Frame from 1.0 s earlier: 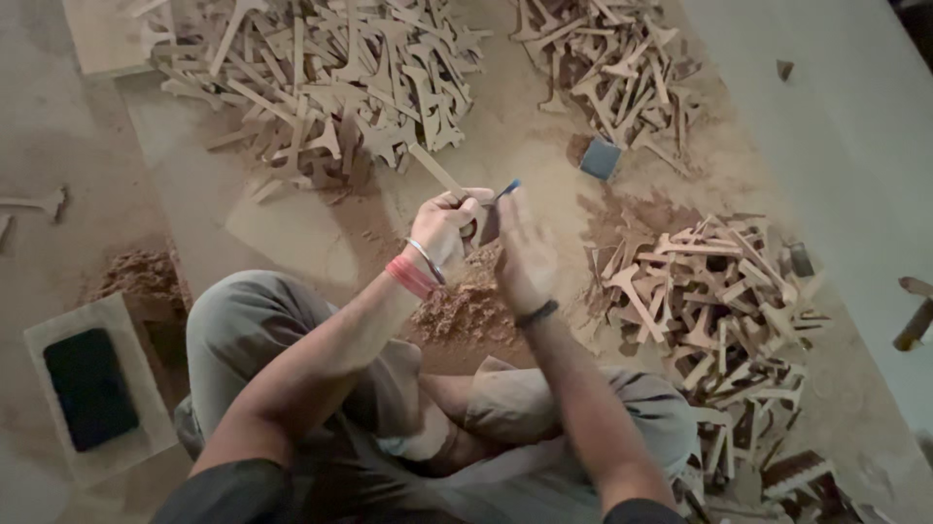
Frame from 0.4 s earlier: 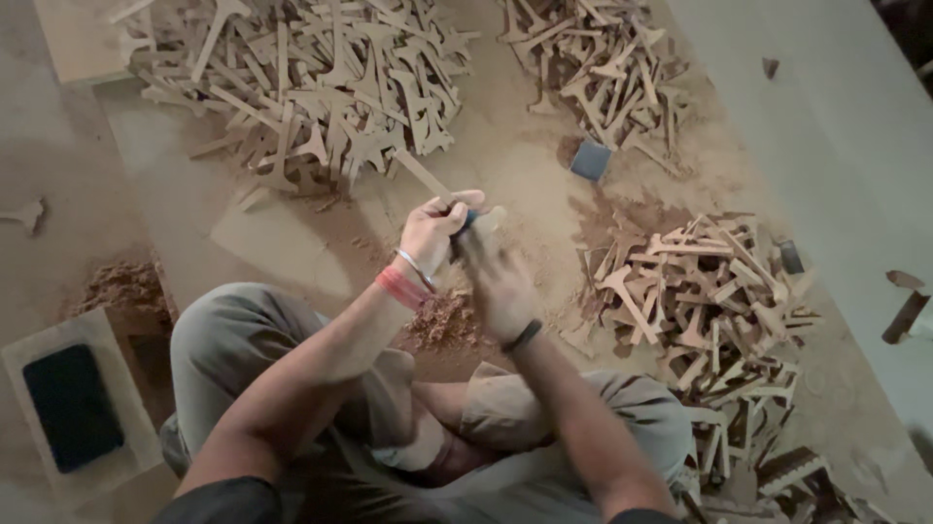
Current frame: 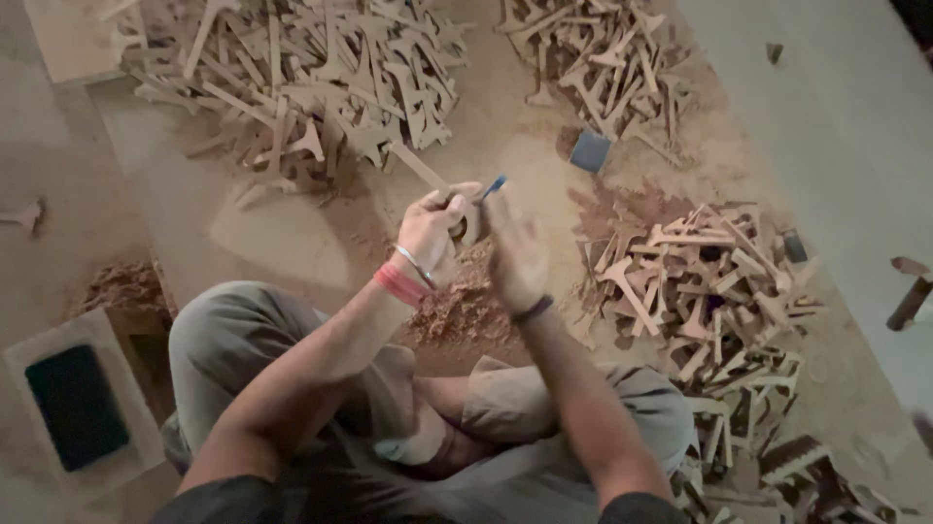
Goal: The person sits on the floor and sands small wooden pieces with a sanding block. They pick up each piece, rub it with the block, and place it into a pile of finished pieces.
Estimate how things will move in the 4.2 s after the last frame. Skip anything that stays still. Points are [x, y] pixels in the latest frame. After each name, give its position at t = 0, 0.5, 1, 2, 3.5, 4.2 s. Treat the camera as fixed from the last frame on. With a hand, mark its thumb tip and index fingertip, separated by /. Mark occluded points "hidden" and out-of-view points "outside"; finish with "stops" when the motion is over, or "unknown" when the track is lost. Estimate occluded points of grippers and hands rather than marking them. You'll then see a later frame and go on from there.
T-shaped wooden piece: [436, 182] [432, 181] [428, 179] [437, 215] [427, 186] [439, 199]
blue-tipped hand file: [484, 196] [466, 220] [494, 195] [500, 208] [502, 187] [499, 209]
left hand: [461, 200]/[474, 191] [452, 195]/[467, 193] [458, 200]/[469, 198] [462, 214]/[467, 213] [456, 198]/[469, 192] [462, 203]/[469, 202]
right hand: [493, 254]/[486, 206] [480, 272]/[470, 224] [486, 257]/[499, 209] [500, 245]/[508, 199] [494, 239]/[500, 195] [507, 260]/[499, 222]

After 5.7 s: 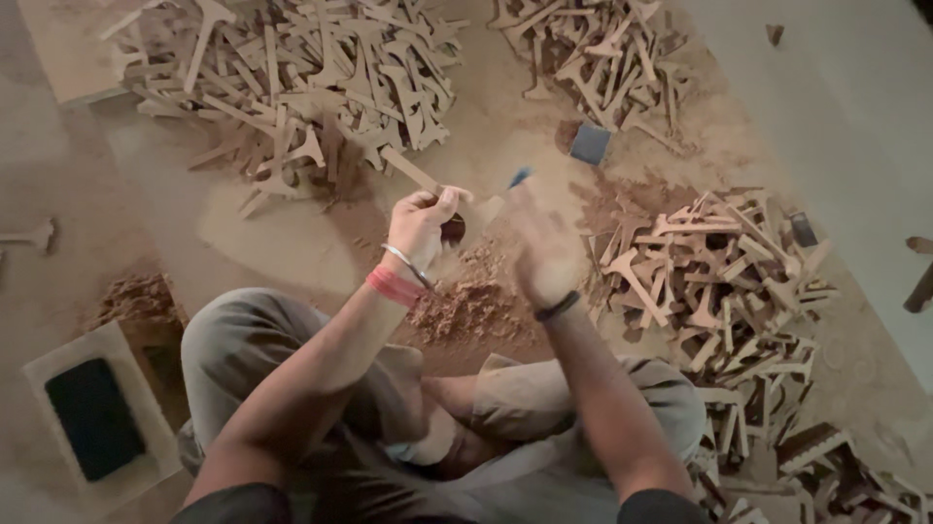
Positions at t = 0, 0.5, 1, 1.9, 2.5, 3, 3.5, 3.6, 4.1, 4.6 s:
T-shaped wooden piece: [430, 185] [447, 199] [450, 190] hidden hidden hidden hidden hidden hidden hidden
blue-tipped hand file: [510, 188] [475, 231] [470, 225] [573, 199] [581, 185] [617, 175] [603, 176] [628, 170] [668, 215] [670, 229]
left hand: [453, 193]/[464, 202] [458, 212]/[465, 204] [464, 207]/[468, 198] [398, 112]/[392, 108] [471, 155]/[464, 152] [446, 202]/[441, 197] [411, 211]/[415, 199] [433, 206]/[434, 193] [487, 204]/[493, 201] [570, 192]/[544, 143]
right hand: [520, 233]/[515, 197] [481, 277]/[461, 237] [495, 279]/[476, 228] [575, 206]/[567, 182] [587, 197]/[579, 169] [621, 187]/[616, 165] [604, 185]/[601, 155] [628, 182]/[631, 145] [655, 217]/[659, 204] [659, 221]/[654, 220]

